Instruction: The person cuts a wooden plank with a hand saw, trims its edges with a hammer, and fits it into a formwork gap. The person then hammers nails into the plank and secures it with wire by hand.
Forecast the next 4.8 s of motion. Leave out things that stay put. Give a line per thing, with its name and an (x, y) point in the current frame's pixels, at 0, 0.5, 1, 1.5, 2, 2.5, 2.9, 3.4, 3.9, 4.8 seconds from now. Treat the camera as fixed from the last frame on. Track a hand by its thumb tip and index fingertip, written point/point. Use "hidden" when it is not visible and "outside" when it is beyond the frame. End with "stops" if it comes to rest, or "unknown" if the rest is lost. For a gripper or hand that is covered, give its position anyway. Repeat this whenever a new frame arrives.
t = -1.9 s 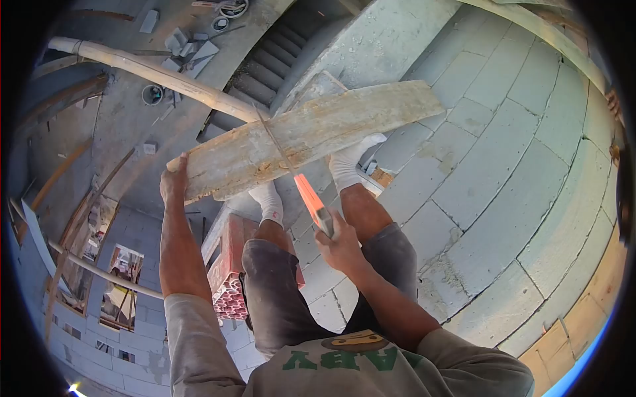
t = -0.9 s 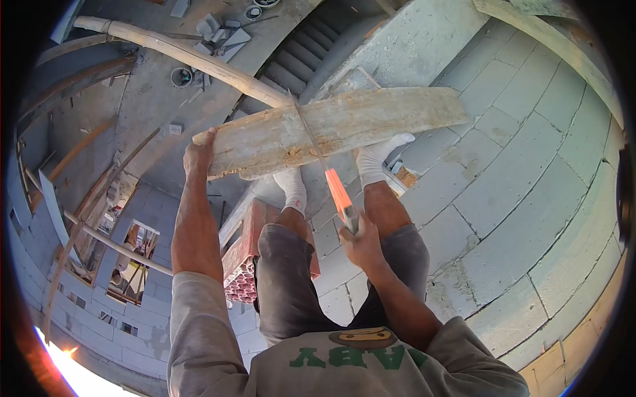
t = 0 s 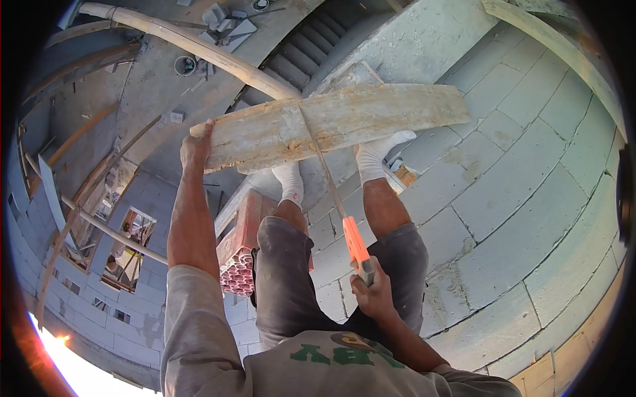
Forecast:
hand saw with orange handle: (347, 220) (330, 176) (313, 126) (317, 165) (402, 163) (436, 48) (430, 55) (443, 81) (469, 64) (458, 10)
short wooden plank piece: (256, 136) (255, 135) (253, 130) (251, 144) (274, 95) (284, 107) (302, 85) (347, 66) (372, 41) (307, 42)
left hand: (212, 123)/(197, 145) (211, 120)/(194, 142) (211, 113)/(193, 134) (211, 106)/(189, 126) (263, 61)/(238, 63) (251, 82)/(226, 93) (293, 48)/(264, 48) (353, 43)/(338, 35) (384, 24)/(369, 16) (289, 26)/(271, 30)
right hand: (354, 275)/(356, 259) (339, 232)/(341, 219) (320, 176)/(322, 166) (329, 210)/(330, 196) (464, 213)/(458, 184) (451, 82)/(453, 69) (442, 95)/(444, 80) (446, 123)/(453, 109) (464, 98)/(469, 96) (430, 7)/(448, 15)

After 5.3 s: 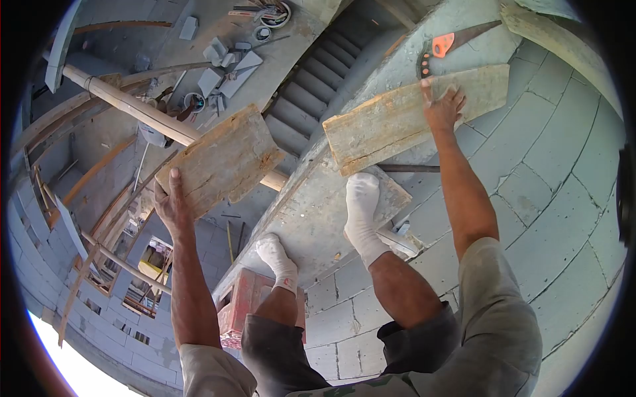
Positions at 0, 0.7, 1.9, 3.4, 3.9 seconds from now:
short wooden plank piece: (222, 162) (208, 227) (162, 383) (236, 395) (244, 384)
long wooden plank piece: (415, 114) (416, 113) (284, 371) hidden hidden
left hand: (174, 169)/(174, 169) (164, 246)/(168, 241) (165, 390)/(169, 382) outside (251, 393)/(259, 390)
right hand: (415, 91)/(450, 81) (398, 115)/(434, 93) (315, 377)/(324, 367) (151, 357)/(147, 349) (222, 351)/(219, 342)

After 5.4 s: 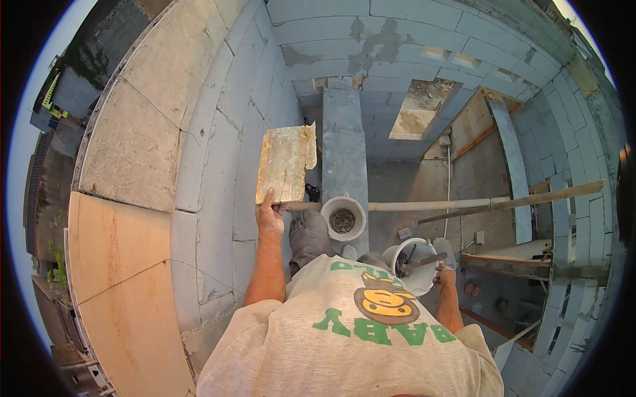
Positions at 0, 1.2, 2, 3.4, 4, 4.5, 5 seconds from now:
short wooden plank piece: (285, 164) (288, 66) (289, 4) outside outside (313, 6) (307, 6)
white bucket of tools: (414, 266) (354, 109) (340, 102) stops
left hand: (270, 189)/(270, 187) (273, 78)/(273, 82) (281, 18)/(281, 20) outside outside outside/(302, 3) outside/(300, 5)
right hand: (440, 261)/(434, 268) (354, 99)/(359, 102) outside outside outside (321, 1)/(322, 1) (359, 20)/(365, 13)

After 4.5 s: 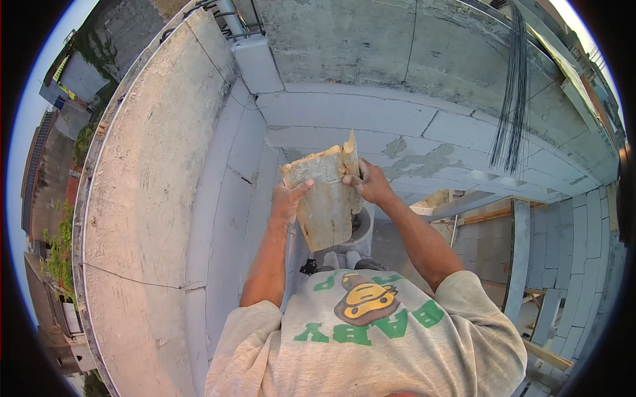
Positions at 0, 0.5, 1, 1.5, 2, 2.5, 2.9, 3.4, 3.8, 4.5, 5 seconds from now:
short wooden plank piece: (325, 197) (313, 200) (274, 70) (249, 38) (249, 37) (259, 50) (310, 161) (300, 219) (309, 261) (282, 349) (278, 348)
left hand: (312, 182)/(306, 171) (306, 188)/(301, 181) (263, 114)/(260, 118) (249, 70)/(260, 74) (250, 67)/(263, 73) (265, 91)/(277, 96) (286, 194)/(269, 185) (298, 238)/(293, 237) (300, 280)/(302, 285) (285, 363)/(279, 359) (283, 365)/(280, 363)
right hand: (342, 179)/(348, 161) (400, 185)/(417, 169) (291, 73)/(301, 67) (259, 37)/(279, 34) (259, 31)/(281, 31) (262, 42)/(279, 41) (317, 134)/(323, 141) (325, 185)/(328, 197) (328, 238)/(323, 225) (281, 340)/(276, 337) (278, 329)/(264, 331)

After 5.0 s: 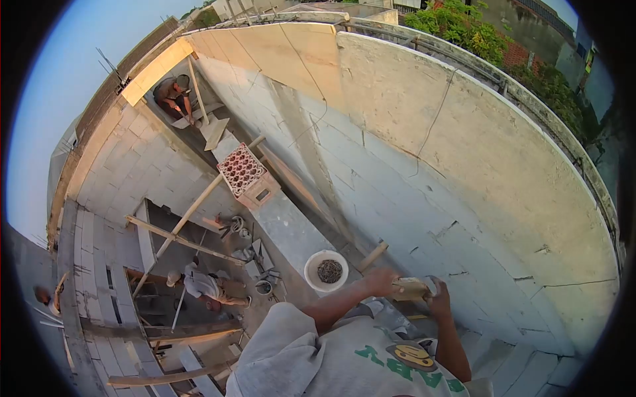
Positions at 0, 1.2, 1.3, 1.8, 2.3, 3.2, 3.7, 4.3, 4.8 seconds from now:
short wooden plank piece: (411, 289) (455, 374) (457, 374) (427, 323) (405, 316) (395, 285) (346, 295) (325, 296) (321, 289)
white bucket of nails: (326, 271) (326, 271) (326, 271) (326, 271) (326, 271) (326, 271) (326, 271) (323, 268) (308, 257)
claw hammer: (426, 368) (426, 368) (426, 368) (426, 368) (418, 362) (428, 334) (392, 287) (347, 262) (328, 251)
left hand: (400, 292)/(398, 283) (457, 367)/(461, 360) (457, 369)/(461, 360) (426, 319)/(425, 313) (404, 312)/(401, 307) (388, 286)/(384, 280) (338, 301)/(336, 297) (319, 303)/(317, 300) (316, 296)/(315, 292)
right hand: (423, 296)/(430, 281) outside (421, 396)/(415, 396) (415, 373)/(418, 372) (417, 364)/(417, 366) (422, 336)/(424, 337) (394, 299)/(400, 299) (339, 268)/(343, 273) (321, 257)/(323, 258)

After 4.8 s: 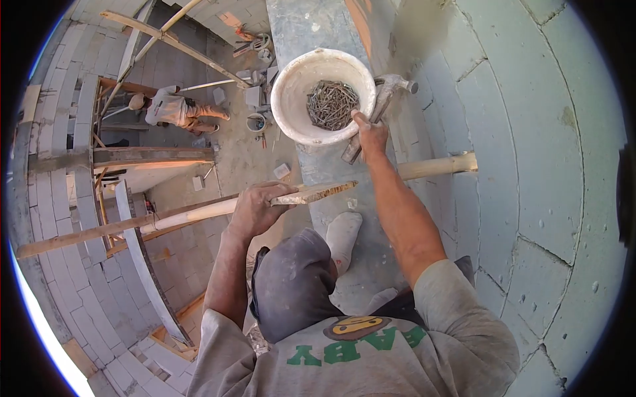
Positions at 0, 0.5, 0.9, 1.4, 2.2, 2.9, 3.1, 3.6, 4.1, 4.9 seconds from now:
short wooden plank piece: (314, 193) (331, 164) (334, 167) (334, 170) (334, 172) (328, 174) (331, 174) (335, 177) (327, 172) (327, 175)
claw hammer: (379, 109) (407, 164) (409, 167) (398, 171) (445, 153) (384, 170) (421, 182) (379, 158) (373, 169) (383, 176)
left hand: (291, 205)/(294, 193) (318, 169)/(318, 157) (321, 171)/(318, 161) (320, 176)/(318, 168) (320, 179)/(317, 171) (321, 184)/(319, 177) (321, 182)/(318, 174) (323, 182)/(321, 174) (322, 178)/(321, 170) (323, 183)/(319, 177)
right hand: (355, 112)/(357, 117) (393, 188)/(396, 182) (390, 176)/(388, 175) (382, 175)/(384, 163) (397, 169)/(397, 164) (381, 181)/(382, 172) (380, 180)/(384, 171) (379, 184)/(383, 183) (382, 180)/(386, 175) (381, 183)/(385, 177)

